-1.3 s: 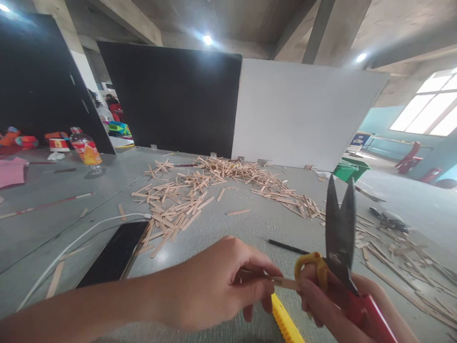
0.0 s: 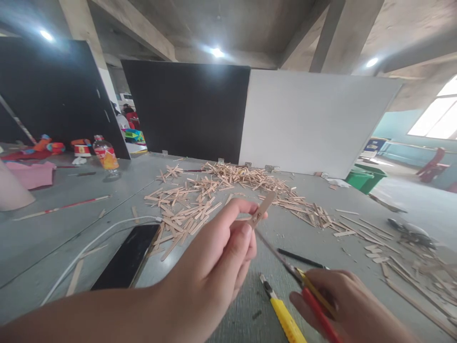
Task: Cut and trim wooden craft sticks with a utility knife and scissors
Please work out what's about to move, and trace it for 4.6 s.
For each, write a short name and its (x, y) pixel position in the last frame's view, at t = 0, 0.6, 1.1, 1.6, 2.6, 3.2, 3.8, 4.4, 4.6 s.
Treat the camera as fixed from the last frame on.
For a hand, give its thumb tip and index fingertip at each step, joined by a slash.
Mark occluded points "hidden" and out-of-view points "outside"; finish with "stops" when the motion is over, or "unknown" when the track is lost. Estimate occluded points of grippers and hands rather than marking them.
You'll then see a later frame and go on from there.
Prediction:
yellow and black utility knife: (283, 315) (274, 318) (328, 299) (314, 312) (315, 314) (319, 313) (320, 316) (327, 285) (330, 297)
scissors with red and yellow handles: (296, 275) (276, 269) stops
slotted wooden craft stick: (258, 214) (264, 228) (262, 259) (262, 270) (263, 272) (263, 270) (263, 268) (265, 271) (265, 271)
left hand: (255, 222)/(263, 228) (265, 236)/(276, 238) (270, 263)/(270, 275) (276, 276)/(269, 271) (278, 278)/(271, 277) (277, 278)/(269, 277) (277, 275)/(270, 273) (278, 278)/(271, 276) (277, 277)/(272, 277)
right hand: (289, 290)/(307, 308) (274, 315)/(263, 314) (291, 277)/(287, 278) (286, 293)/(280, 284) (284, 286)/(278, 284) (280, 287)/(278, 288) (282, 290)/(278, 285) (285, 267)/(282, 274) (287, 277)/(284, 280)

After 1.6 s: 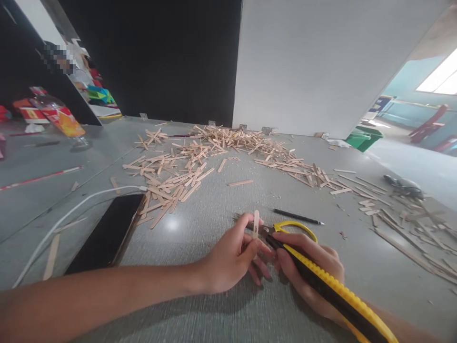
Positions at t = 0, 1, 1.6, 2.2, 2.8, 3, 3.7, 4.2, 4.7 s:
yellow and black utility knife: (328, 287) (333, 290) (338, 288) (342, 294) (354, 253) (359, 269) (341, 286) (348, 279) (343, 282)
slotted wooden craft stick: (256, 232) (257, 233) (257, 232) (256, 229) (259, 232) (259, 233) (268, 240) (271, 242) (270, 244)
left hand: (271, 236)/(263, 232) (273, 239)/(264, 237) (272, 239)/(263, 237) (271, 236)/(264, 234) (273, 239)/(265, 236) (273, 238)/(266, 237) (275, 244)/(278, 256) (265, 249)/(280, 246) (263, 245)/(269, 252)
right hand: (281, 251)/(275, 244) (279, 246)/(273, 245) (274, 247)/(273, 247) (277, 249)/(273, 245) (282, 228)/(277, 234) (282, 237)/(279, 239) (283, 234)/(277, 226) (280, 230)/(275, 233) (278, 234)/(274, 236)

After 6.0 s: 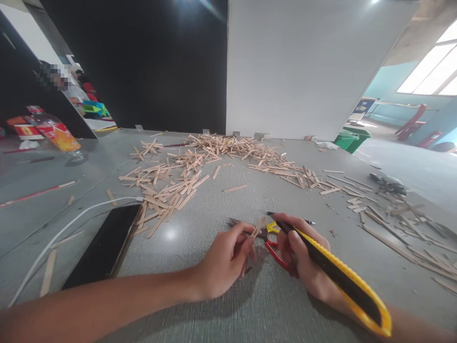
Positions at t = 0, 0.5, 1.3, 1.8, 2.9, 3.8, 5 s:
yellow and black utility knife: (332, 268) (322, 258) (320, 245) (321, 247) (321, 263) (316, 260) (311, 266)
slotted wooden craft stick: (256, 232) (254, 234) (255, 233) (253, 237) (262, 245) (262, 252) (262, 247)
left hand: (258, 238)/(260, 242) (260, 239)/(257, 240) (260, 240)/(256, 241) (260, 238)/(256, 241) (263, 242)/(270, 256) (258, 254)/(265, 256) (253, 251)/(259, 257)
right hand: (285, 230)/(274, 222) (272, 236)/(271, 239) (272, 230)/(273, 240) (274, 236)/(275, 242) (272, 232)/(270, 235) (268, 231)/(266, 234) (266, 237)/(264, 237)

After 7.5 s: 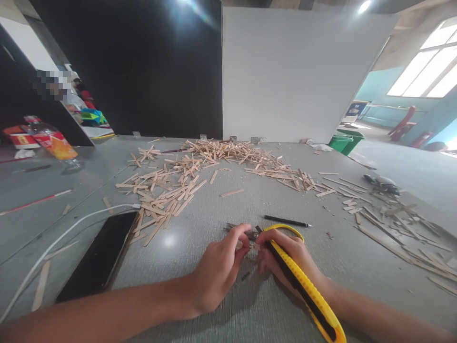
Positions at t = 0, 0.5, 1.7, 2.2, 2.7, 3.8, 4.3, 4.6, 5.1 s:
yellow and black utility knife: (302, 285) (299, 287) (302, 265) (295, 268) (296, 271) (291, 271) (298, 275) (301, 283) (306, 278)
slotted wooden craft stick: (253, 247) (255, 247) (255, 216) (247, 221) (245, 248) (237, 261) (258, 242) (268, 240) (226, 249)
left hand: (245, 244)/(251, 230) (247, 259)/(254, 246) (251, 215)/(249, 227) (239, 224)/(239, 238) (240, 221)/(237, 242) (246, 227)/(231, 251) (261, 243)/(250, 242) (266, 228)/(253, 229) (232, 220)/(229, 212)
right hand: (262, 250)/(258, 252) (264, 255)/(259, 253) (275, 241)/(275, 227) (270, 243)/(266, 231) (265, 245)/(262, 231) (267, 248)/(260, 235) (270, 255)/(266, 245) (268, 254)/(264, 259) (269, 247)/(265, 243)

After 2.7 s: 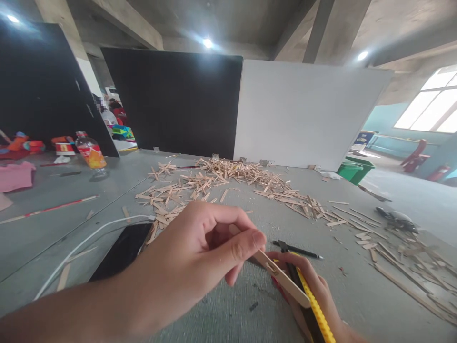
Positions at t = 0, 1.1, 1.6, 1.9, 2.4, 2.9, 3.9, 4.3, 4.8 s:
yellow and black utility knife: (311, 305) (305, 304) (313, 309) (316, 318) (322, 315) (304, 338) (333, 317) (332, 317) (327, 321)
slotted wooden craft stick: (271, 267) (262, 279) (272, 267) (283, 266) (237, 271) (256, 287) (260, 260) stops
left hand: (267, 242)/(263, 260) (269, 248)/(256, 269) (277, 267)/(265, 265) (281, 252)/(268, 252) (244, 242)/(241, 233) (262, 245)/(264, 231) (275, 271)/(269, 268) stops
right hand: (278, 272)/(275, 256) (279, 275)/(273, 261) (283, 283)/(279, 271) (281, 282)/(278, 287) (282, 274)/(277, 269) (268, 300)/(262, 300) (283, 278)/(280, 271) (279, 282)/(277, 278) (278, 281)/(279, 284)

